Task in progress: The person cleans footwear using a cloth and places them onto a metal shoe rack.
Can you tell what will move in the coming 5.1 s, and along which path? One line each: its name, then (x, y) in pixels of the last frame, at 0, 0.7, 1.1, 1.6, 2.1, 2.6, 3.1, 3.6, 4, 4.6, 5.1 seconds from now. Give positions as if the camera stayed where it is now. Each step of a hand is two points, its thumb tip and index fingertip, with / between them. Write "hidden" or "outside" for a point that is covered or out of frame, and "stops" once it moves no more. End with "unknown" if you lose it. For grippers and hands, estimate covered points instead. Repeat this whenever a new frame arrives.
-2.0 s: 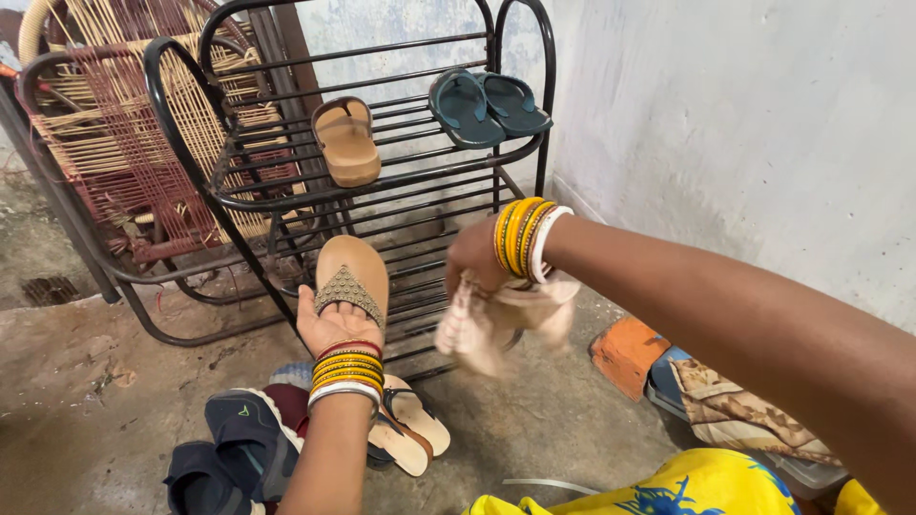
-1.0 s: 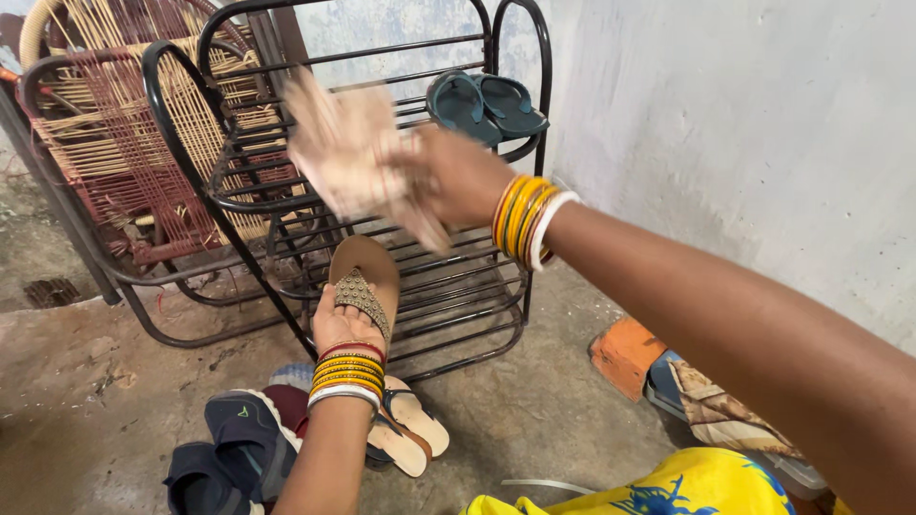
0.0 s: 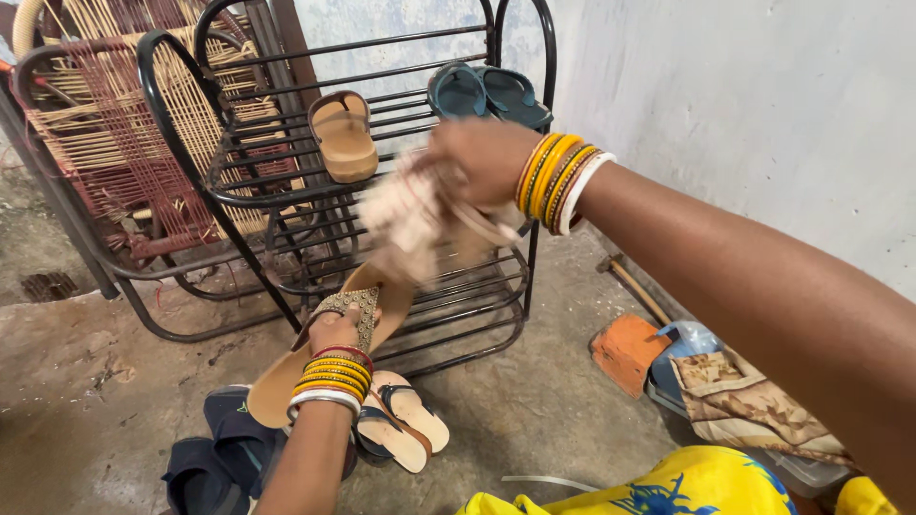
tan sandal with beaded strap: (341, 332) (391, 283) (398, 274) (414, 267) (377, 321) (348, 322) (342, 329) (349, 329) (353, 326) (366, 326) (380, 332)
pink striped cloth: (418, 215) (446, 348) (447, 340) (476, 318) (387, 149) (344, 149) (396, 212) (460, 304) (416, 307) (456, 309) (375, 183)
left hand: (357, 303)/(361, 301) (363, 278)/(372, 271) (378, 265)/(397, 257) (429, 263)/(397, 249) (360, 280)/(364, 288) (308, 301)/(317, 295) (286, 291)/(330, 293) (276, 283)/(334, 297) (285, 274)/(341, 291) (331, 284)/(333, 290) (350, 288)/(351, 292)
right hand: (448, 188)/(405, 176) (430, 318)/(406, 277) (433, 298)/(415, 278) (455, 282)/(436, 273) (413, 170)/(408, 114) (404, 169)/(385, 131) (426, 194)/(390, 172) (456, 263)/(416, 263) (460, 289)/(423, 298) (473, 289)/(448, 292) (421, 207)/(389, 177)

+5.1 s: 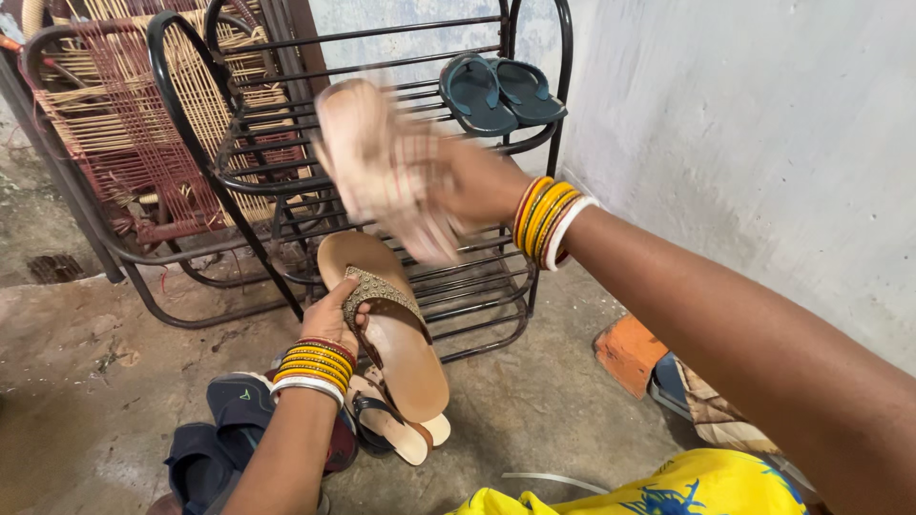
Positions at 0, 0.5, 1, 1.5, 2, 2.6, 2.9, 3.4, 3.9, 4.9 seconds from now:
tan sandal with beaded strap: (384, 322) (387, 332) (383, 340) (383, 343) (380, 338) (370, 324) (362, 320) (361, 311) (357, 274) (363, 338)
pink striped cloth: (384, 172) (355, 142) (419, 209) (526, 296) (502, 334) (492, 345) (386, 214) (488, 260) (536, 322) (361, 190)
left hand: (355, 278)/(355, 282) (373, 287)/(377, 295) (370, 293)/(372, 302) (383, 304)/(382, 311) (363, 288)/(371, 296) (319, 266)/(359, 292) (335, 273)/(350, 282) (328, 285)/(336, 279) (358, 296)/(348, 263) (393, 327)/(399, 314)
right hand: (429, 196)/(398, 166) (416, 169)/(384, 147) (446, 197)/(418, 176) (511, 261)/(485, 265) (492, 297)/(455, 307) (480, 316)/(445, 322) (425, 210)/(398, 187) (490, 229)/(464, 224) (510, 298)/(468, 299) (421, 215)/(393, 195)

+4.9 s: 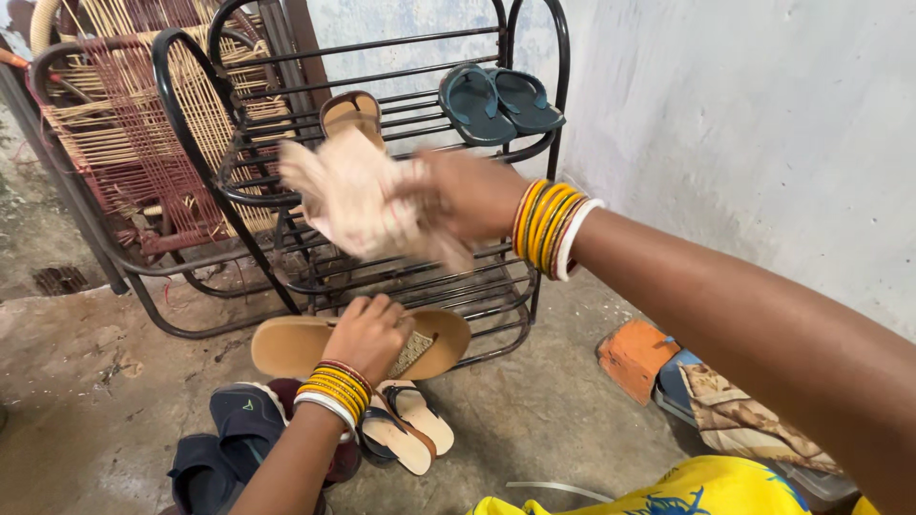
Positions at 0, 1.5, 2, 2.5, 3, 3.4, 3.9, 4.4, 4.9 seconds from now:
tan sandal with beaded strap: (365, 345) (384, 355) (368, 361) (372, 352) (393, 351) (397, 362) (392, 356) (366, 328) (372, 309)
pink striped cloth: (361, 197) (495, 304) (543, 337) (427, 331) (382, 267) (399, 214) (489, 304) (519, 331) (501, 303)
left hand: (395, 333)/(402, 320) (346, 360)/(344, 362) (367, 349)/(351, 364) (329, 328)/(375, 331) (360, 330)/(382, 327) (378, 336)/(389, 340) (366, 336)/(374, 336) (337, 323)/(347, 321) (347, 300)/(356, 293)
right hand: (420, 221)/(393, 202) (495, 269)/(455, 266) (519, 311)/(493, 319) (457, 324)/(441, 317) (422, 274)/(411, 244) (431, 203)/(409, 186) (484, 267)/(451, 266) (497, 295)/(466, 305) (488, 282)/(463, 283)

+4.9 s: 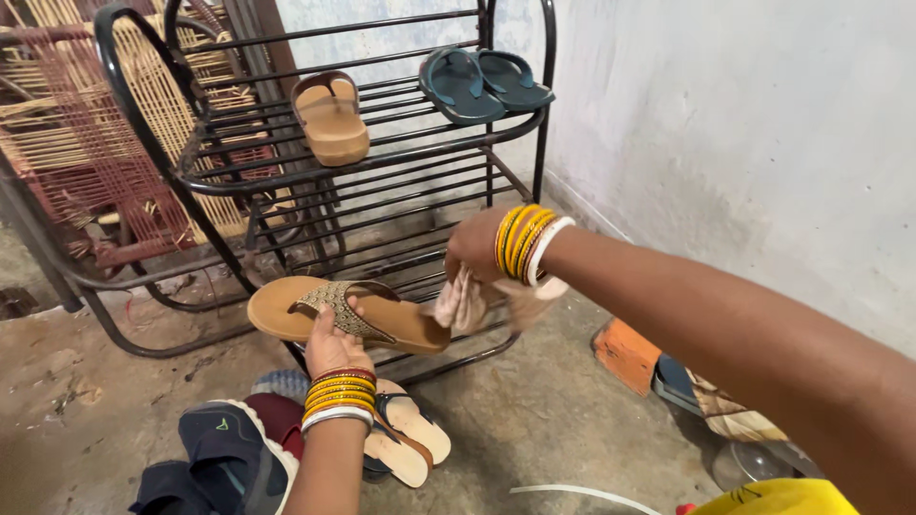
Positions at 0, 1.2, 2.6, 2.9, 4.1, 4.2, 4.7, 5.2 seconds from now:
tan sandal with beaded strap: (351, 315) (361, 329) (369, 340) (366, 352) (369, 354) (369, 349) (388, 364) (371, 348)
pink striped cloth: (487, 300) (484, 308) (423, 242) (427, 324) (430, 326) (498, 338) (385, 270) (345, 197)
left hand: (323, 306)/(333, 298) (281, 301)/(347, 298) (332, 300)/(356, 300) (306, 300)/(347, 313) (294, 304)/(353, 308) (302, 303)/(363, 312) (329, 305)/(355, 310) (304, 305)/(342, 310)
right hand: (473, 279)/(446, 281) (444, 291)/(437, 291) (429, 212)/(402, 197) (451, 300)/(419, 302) (454, 292)/(420, 306) (472, 301)/(440, 314) (422, 265)/(420, 260) (401, 213)/(366, 186)

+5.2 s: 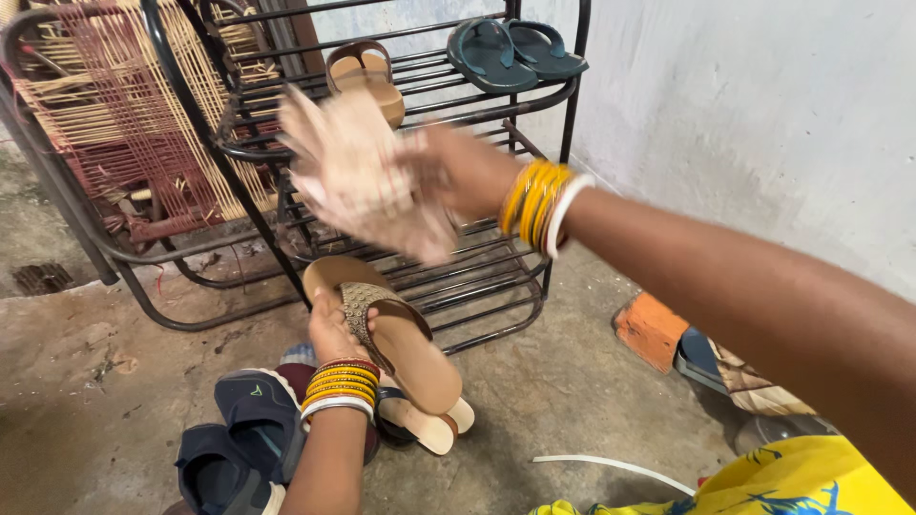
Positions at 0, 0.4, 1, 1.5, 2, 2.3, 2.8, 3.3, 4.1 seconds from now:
tan sandal with beaded strap: (384, 332) (355, 327) (358, 324) (356, 323) (374, 330) (386, 355) (394, 362) (386, 348) (379, 317)
pink striped cloth: (361, 175) (428, 254) (423, 275) (541, 296) (518, 315) (365, 147) (393, 221) (498, 250) (367, 146)
left hand: (318, 288)/(356, 294) (294, 301)/(338, 304) (296, 295)/(338, 307) (282, 305)/(330, 305) (359, 294)/(359, 300) (387, 330)/(385, 312) (394, 333)/(395, 321) (371, 323)/(367, 318) (344, 306)/(337, 303)
right hand: (417, 191)/(382, 164) (434, 228)/(411, 216) (442, 251)/(414, 248) (500, 280)/(495, 285) (491, 310)/(471, 314) (426, 167)/(392, 150) (419, 210)/(384, 198) (464, 230)/(474, 236) (408, 166)/(387, 144)

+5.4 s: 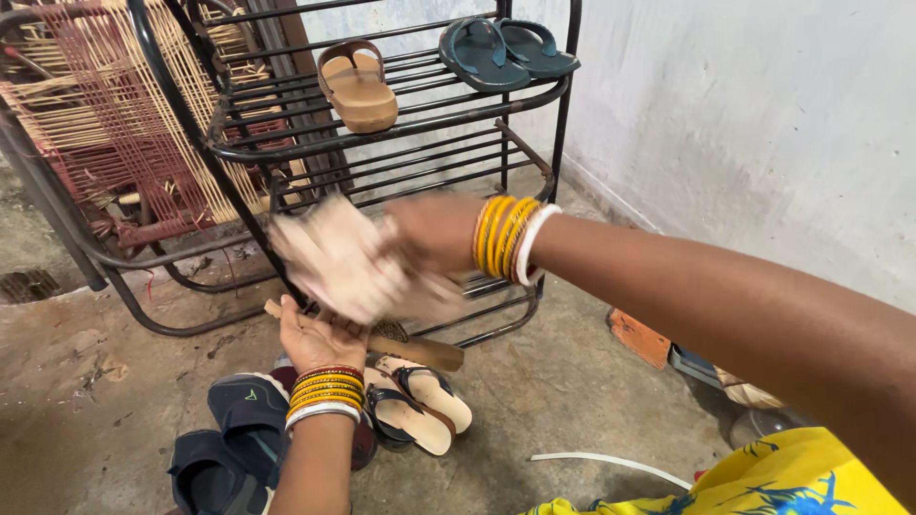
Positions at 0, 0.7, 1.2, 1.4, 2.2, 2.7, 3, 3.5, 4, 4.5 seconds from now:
tan sandal with beaded strap: (375, 338) (378, 327) (385, 331) (373, 340) (344, 342) (349, 340) (382, 350) (375, 353) (353, 339) (327, 323)
pink striped cloth: (358, 265) (446, 290) (362, 190) (486, 317) (455, 281) (513, 328) (295, 170) (397, 184) (448, 295) (484, 336)
left hand: (285, 295)/(336, 295) (294, 288)/(347, 285) (345, 297)/(349, 297) (330, 307)/(333, 308) (288, 317)/(309, 310) (312, 306)/(328, 303) (340, 302)/(349, 314) (342, 292)/(366, 305) (307, 307)/(326, 311) (299, 312)/(304, 296)
right hand: (409, 267)/(372, 266) (453, 270)/(430, 277) (421, 202)/(385, 195) (473, 285)/(445, 293) (449, 251)/(429, 257) (473, 300)/(461, 309) (369, 195)/(335, 184) (438, 175)/(428, 148) (435, 256)/(419, 248) (481, 320)/(455, 314)

